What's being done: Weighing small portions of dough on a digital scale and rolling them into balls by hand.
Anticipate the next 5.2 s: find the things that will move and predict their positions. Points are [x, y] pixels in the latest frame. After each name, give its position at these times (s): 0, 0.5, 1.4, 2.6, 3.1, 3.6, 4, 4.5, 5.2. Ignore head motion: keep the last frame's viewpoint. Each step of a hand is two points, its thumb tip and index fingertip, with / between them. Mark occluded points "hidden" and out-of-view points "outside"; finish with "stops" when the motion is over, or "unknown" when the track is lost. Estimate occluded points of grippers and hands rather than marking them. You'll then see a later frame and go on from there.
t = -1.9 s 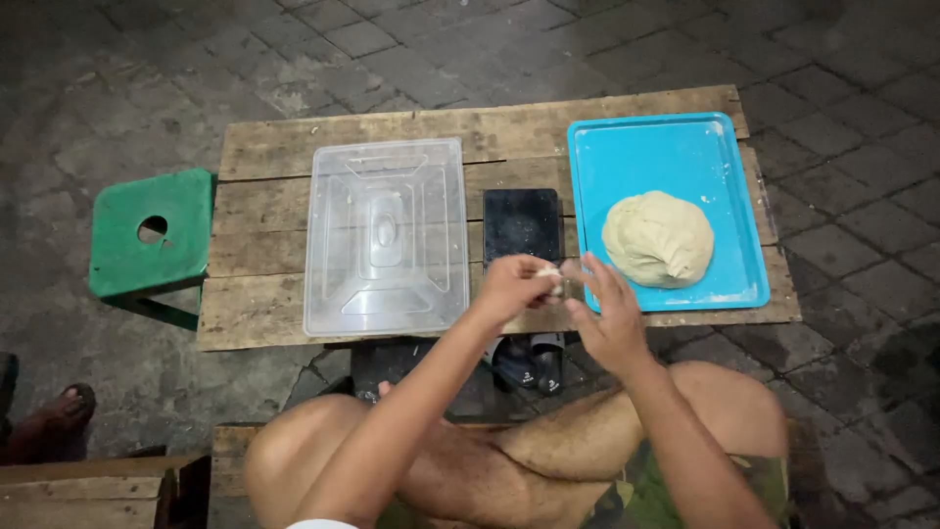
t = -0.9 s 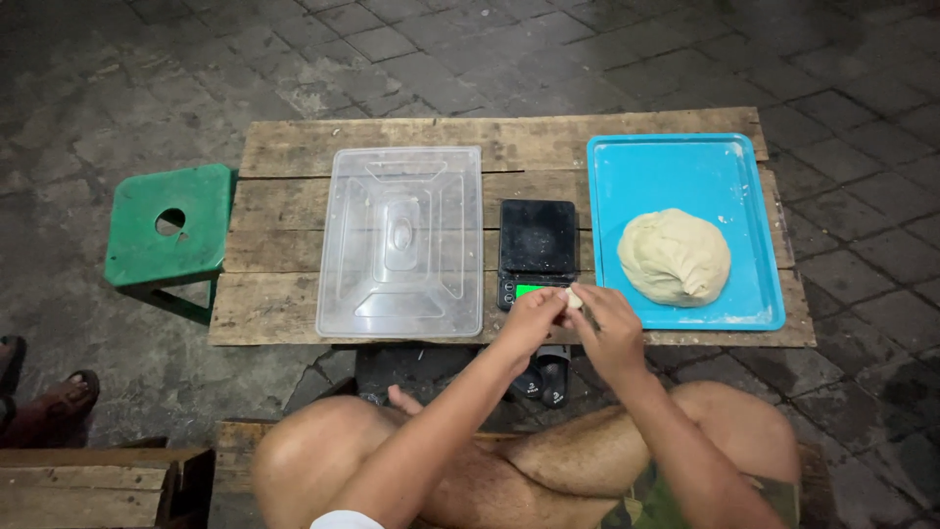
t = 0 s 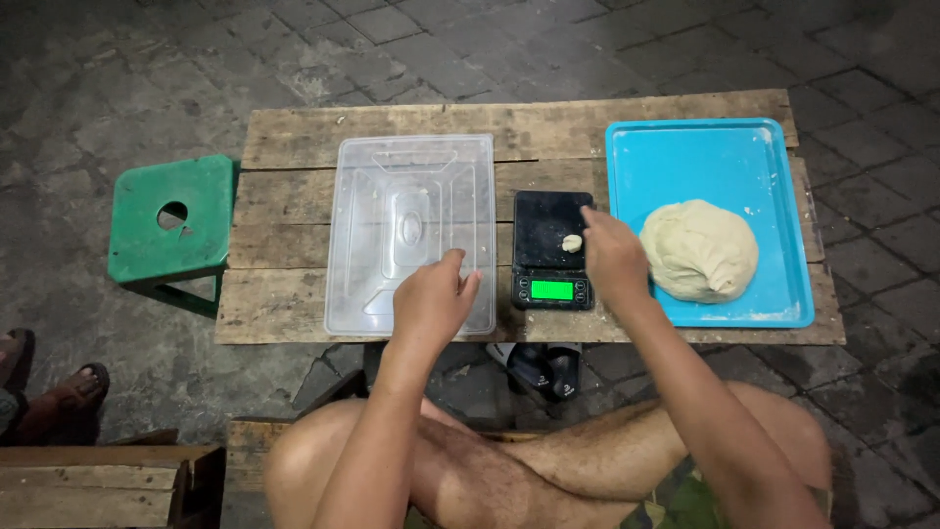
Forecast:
left hand: [477, 275]/[463, 258] [480, 289]/[464, 304] [515, 300]/[509, 292] [497, 325]/[490, 314] [499, 328]/[491, 318] [650, 366]/[668, 337] [666, 361]/[676, 316] [664, 365]/[674, 316] [663, 358]/[668, 318]
right hand: [589, 228]/[582, 207] [664, 304]/[672, 285] [604, 304]/[596, 287] [711, 307]/[732, 278] [699, 298]/[717, 283] [704, 290]/[729, 273] [714, 290]/[718, 283] [713, 291]/[723, 285] [654, 263]/[644, 245]

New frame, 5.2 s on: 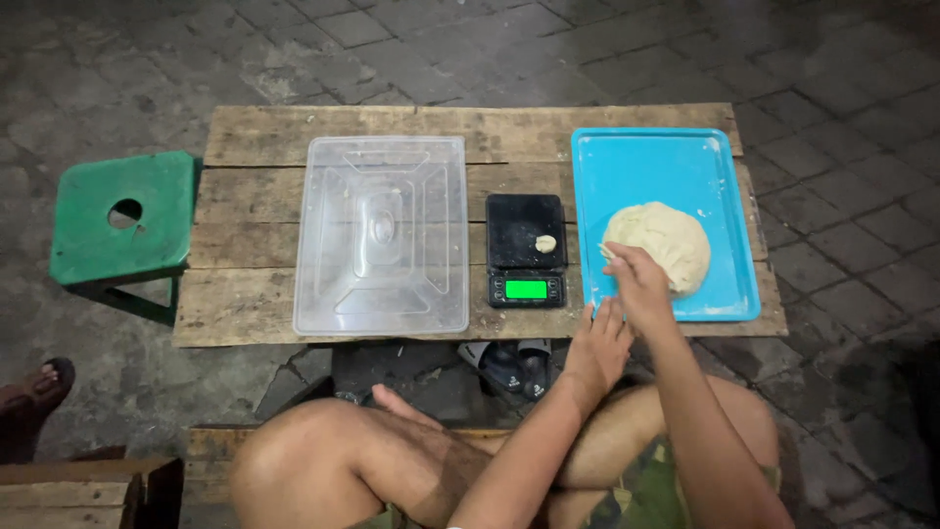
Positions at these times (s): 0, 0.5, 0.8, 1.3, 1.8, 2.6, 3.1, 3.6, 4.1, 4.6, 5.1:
right hand: [618, 260]/[610, 243] [550, 244]/[545, 235] [546, 251]/[546, 237] [544, 251]/[549, 243] [560, 239]/[565, 237] [662, 272]/[669, 265] [670, 267]/[666, 266] [564, 243]/[573, 238] [548, 239]/[549, 233] [624, 257]/[633, 242] [659, 272]/[667, 260]

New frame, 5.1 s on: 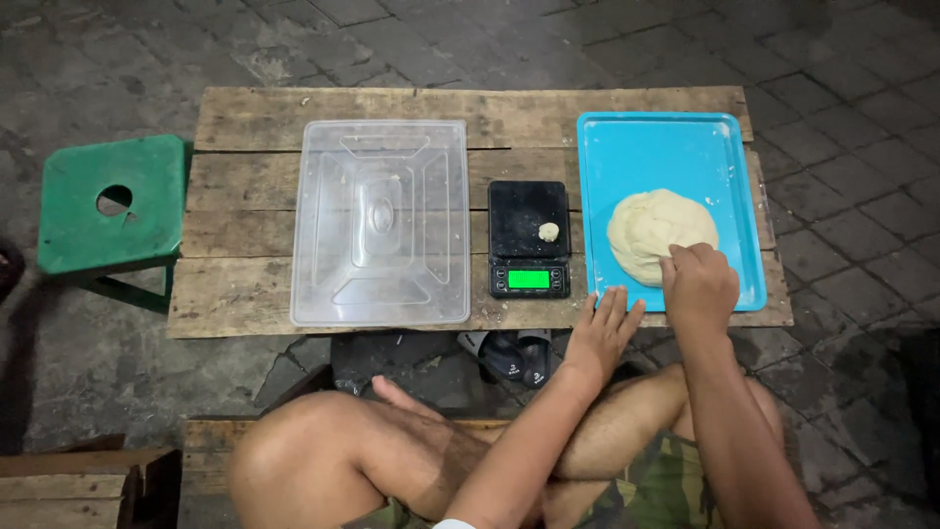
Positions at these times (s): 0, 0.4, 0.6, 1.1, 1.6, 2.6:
left hand: [625, 334]/[643, 303] [626, 334]/[643, 302] [627, 333]/[643, 302] [628, 332]/[643, 301] [626, 333]/[643, 301] [549, 443]/[546, 439]
right hand: [665, 262]/[673, 250] [666, 260]/[673, 255] [664, 260]/[670, 256] [668, 258]/[674, 255] [668, 256]/[675, 249] [548, 242]/[550, 212]

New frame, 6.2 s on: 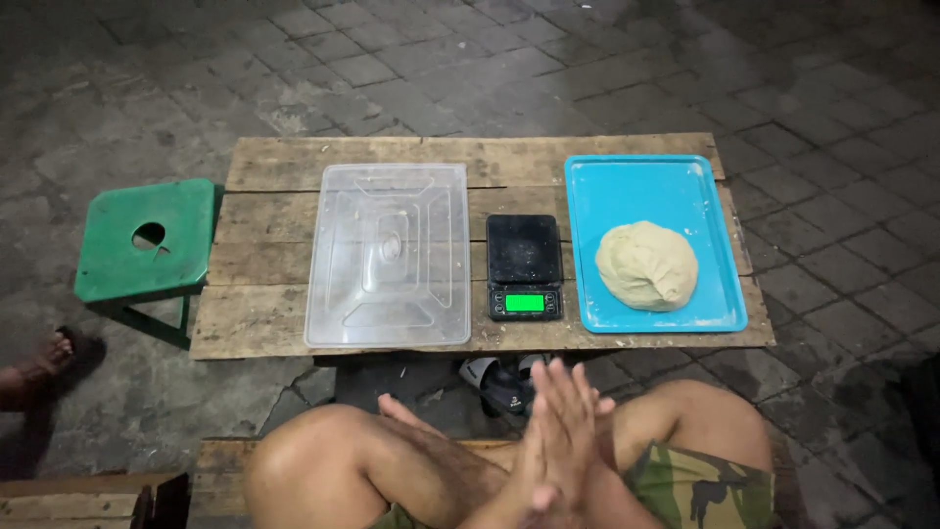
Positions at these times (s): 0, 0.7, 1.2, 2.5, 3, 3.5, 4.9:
small dough ball: hidden hidden [540, 418] hidden hidden [528, 403] [545, 395]
left hand: [529, 467]/[549, 400] [536, 400]/[562, 375] [526, 381]/[557, 364] [521, 366]/[520, 341] [535, 362]/[561, 341] [493, 362]/[542, 338] [551, 379]/[558, 332]
right hand: [548, 439]/[573, 391] [546, 469]/[546, 373] [527, 434]/[536, 361] [537, 416]/[527, 352] [569, 471]/[547, 356] [530, 436]/[531, 343] [541, 428]/[546, 342]

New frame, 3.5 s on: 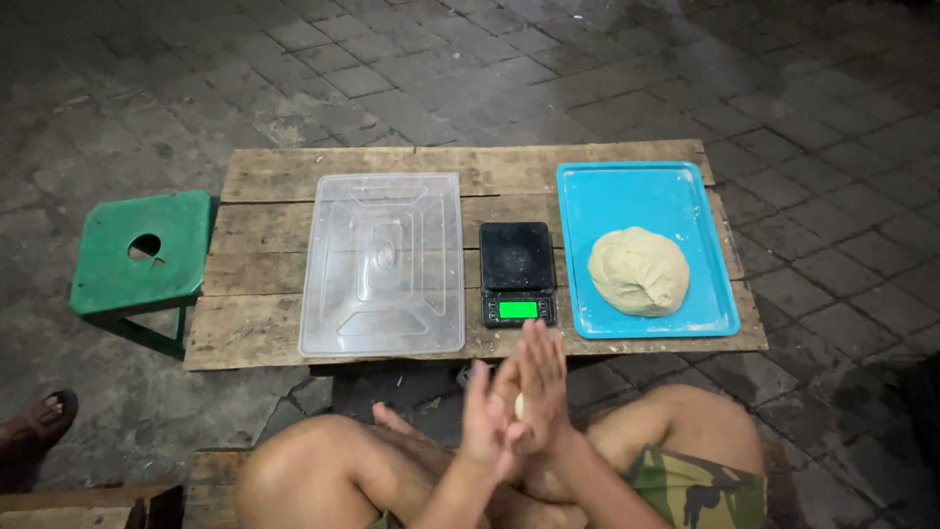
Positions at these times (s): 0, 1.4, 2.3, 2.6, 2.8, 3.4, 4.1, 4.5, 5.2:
small dough ball: [520, 406] [524, 403] [527, 403] [527, 403] [528, 403] [476, 386] [498, 363] [465, 330] [455, 335]
left hand: [484, 366]/[532, 340] [542, 381]/[549, 334] [546, 379]/[550, 345] [523, 362]/[530, 338] [537, 361]/[551, 341] [431, 347]/[472, 356] [476, 341]/[495, 342] [475, 335]/[465, 327] [451, 334]/[445, 326]
right hand: [519, 438]/[519, 346] [531, 431]/[535, 345] [514, 463]/[516, 373] [490, 482]/[486, 392] [517, 426]/[532, 347] [496, 390]/[505, 342] [506, 366]/[498, 353] [522, 352]/[518, 326] [507, 364]/[502, 348]

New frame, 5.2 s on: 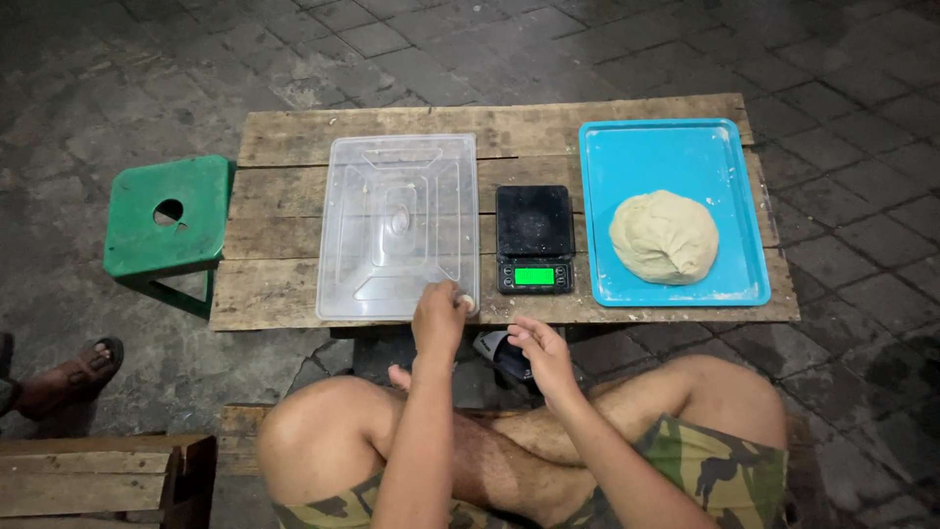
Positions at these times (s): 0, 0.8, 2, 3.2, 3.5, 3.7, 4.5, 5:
left hand: [464, 303]/[458, 295] [421, 290]/[405, 277] [378, 312]/[385, 321] [454, 345]/[444, 309] [599, 406]/[579, 381] [612, 356]/[611, 325] [655, 268]/[657, 219] [652, 273]/[655, 222]
right hand: [521, 334]/[516, 318] [517, 338]/[518, 320] [641, 308]/[622, 306] [666, 341]/[659, 323] [710, 286]/[723, 261] [661, 281]/[678, 249] [661, 255]/[670, 236] [694, 259]/[696, 253]

